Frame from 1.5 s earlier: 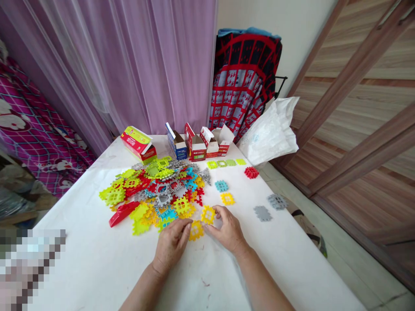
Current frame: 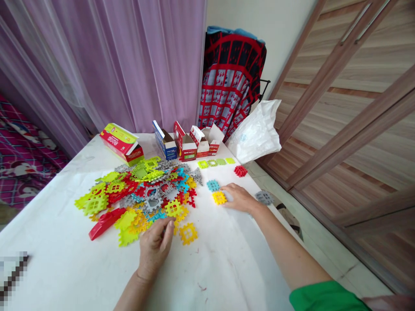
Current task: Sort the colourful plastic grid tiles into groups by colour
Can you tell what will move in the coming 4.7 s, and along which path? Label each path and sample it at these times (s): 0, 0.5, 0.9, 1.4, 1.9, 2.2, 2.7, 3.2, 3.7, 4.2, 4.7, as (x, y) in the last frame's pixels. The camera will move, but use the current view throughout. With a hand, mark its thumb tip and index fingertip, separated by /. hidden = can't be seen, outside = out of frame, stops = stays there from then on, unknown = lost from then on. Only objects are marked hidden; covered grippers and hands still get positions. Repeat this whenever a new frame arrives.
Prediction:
yellow square frame tile: (188, 233) (188, 234) (195, 219) (192, 238) (187, 224) (186, 224) (190, 225) (219, 197) stops
blue square tile: (158, 218) (165, 232) (161, 233) (150, 234) stops
left hand: (172, 224)/(175, 222) (161, 216)/(164, 215) (169, 220)/(171, 215) (185, 232)/(190, 227) (182, 226)/(181, 228) (183, 225)/(180, 229) (189, 229)/(187, 237) (174, 221)/(177, 229) (165, 219)/(170, 221) (154, 214)/(159, 216) (150, 211)/(155, 214)
right hand: (224, 204)/(219, 191) (194, 248)/(187, 224) (201, 217)/(196, 221) (196, 226)/(195, 233) (194, 228)/(194, 213) (192, 234)/(190, 211) (196, 235)/(192, 214) (227, 202)/(220, 191) (224, 203)/(217, 192) (219, 201)/(212, 194) (193, 196)/(192, 191)

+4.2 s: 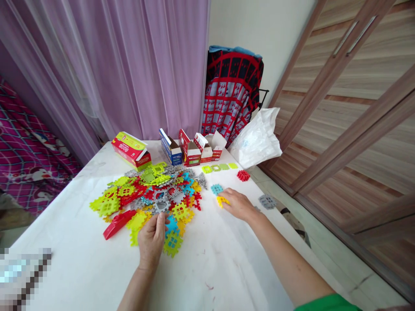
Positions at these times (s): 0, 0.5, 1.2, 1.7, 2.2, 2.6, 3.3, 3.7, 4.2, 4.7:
red triangular tile: (197, 202) (198, 203) (209, 204) (210, 206) (207, 211) (207, 211) (204, 212) stops
red triangular tile: hidden hidden (195, 204) (195, 204) (195, 204) (195, 204) (197, 206) (196, 205) (206, 207) (207, 208)
right hand: (224, 204)/(217, 197) (199, 199)/(198, 195) (217, 204)/(215, 205) (217, 212)/(207, 206) (210, 207)/(209, 205) (213, 210)/(212, 207) (202, 207)/(197, 208) (199, 203)/(199, 207) (207, 211)/(209, 211) (209, 211)/(205, 207)

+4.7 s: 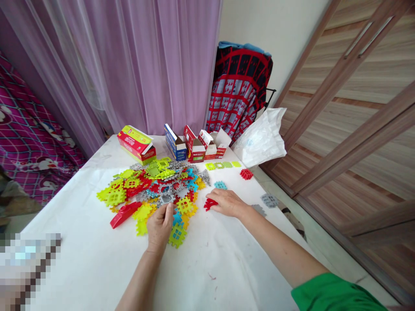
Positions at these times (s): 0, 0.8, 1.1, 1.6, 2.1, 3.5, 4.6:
lime green square grid tile: (177, 235) (177, 235) (177, 235) (177, 235) (177, 235) (199, 225) (221, 201)
left hand: (172, 205)/(175, 209) (172, 205)/(175, 209) (171, 205)/(175, 208) (171, 204)/(174, 209) (170, 204)/(173, 209) (193, 218)/(188, 229) (188, 216)/(191, 214)
right hand: (212, 206)/(208, 202) (217, 200)/(216, 199) (219, 206)/(213, 202) (217, 204)/(213, 203) (217, 204)/(214, 202) (209, 225)/(201, 221) (219, 209)/(225, 202)

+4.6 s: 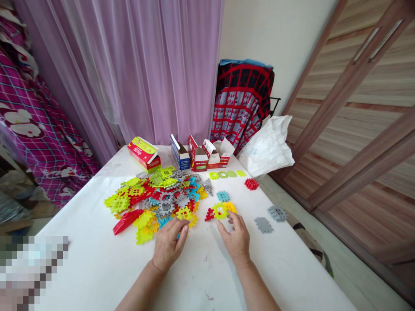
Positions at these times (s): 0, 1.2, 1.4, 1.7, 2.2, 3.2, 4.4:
lime green square grid tile: (220, 212) (213, 175) stops
lime green tile with round hole: hidden hidden hidden hidden hidden (149, 179) (175, 201)
left hand: (185, 227)/(189, 225) (179, 221)/(184, 222) (179, 221)/(185, 222) (179, 221)/(185, 222) (177, 218)/(184, 222) (165, 211)/(173, 215) (166, 210)/(173, 212)
right hand: (220, 221)/(227, 213) (214, 177)/(219, 177) (213, 176)/(219, 176) (213, 178)/(219, 176) (210, 186)/(209, 183) (170, 186)/(165, 179) (210, 223)/(205, 220)

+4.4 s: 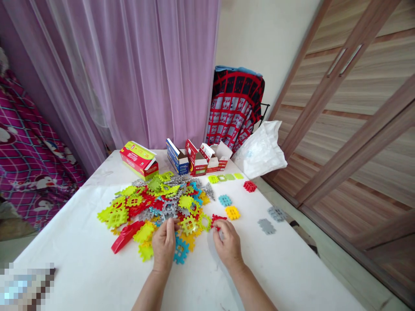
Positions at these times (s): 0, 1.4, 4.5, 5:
lime green square tile: hidden (197, 230) (214, 179) (214, 179)
left hand: (172, 219)/(178, 221) (193, 228)/(192, 226) unknown
right hand: (217, 229)/(212, 227) (205, 242)/(208, 220) (226, 181)/(221, 179) (227, 182)/(221, 179)

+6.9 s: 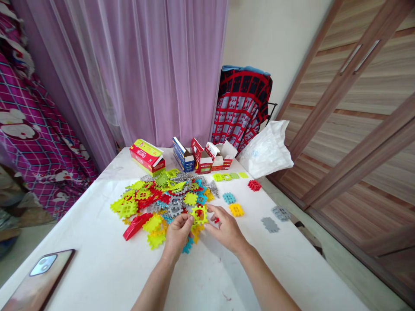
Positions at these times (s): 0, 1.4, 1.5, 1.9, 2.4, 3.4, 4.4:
lime green tile with round hole: (200, 214) (227, 176) stops
lime green window tile: (193, 219) (193, 219) (193, 219) (193, 219) (193, 219) (193, 219) (204, 225)
right hand: (208, 224)/(204, 207) (232, 179)/(228, 173) (232, 179)/(227, 172) (229, 179)/(226, 178) (229, 191)/(224, 190) (212, 225)/(208, 219) (213, 220)/(209, 217)

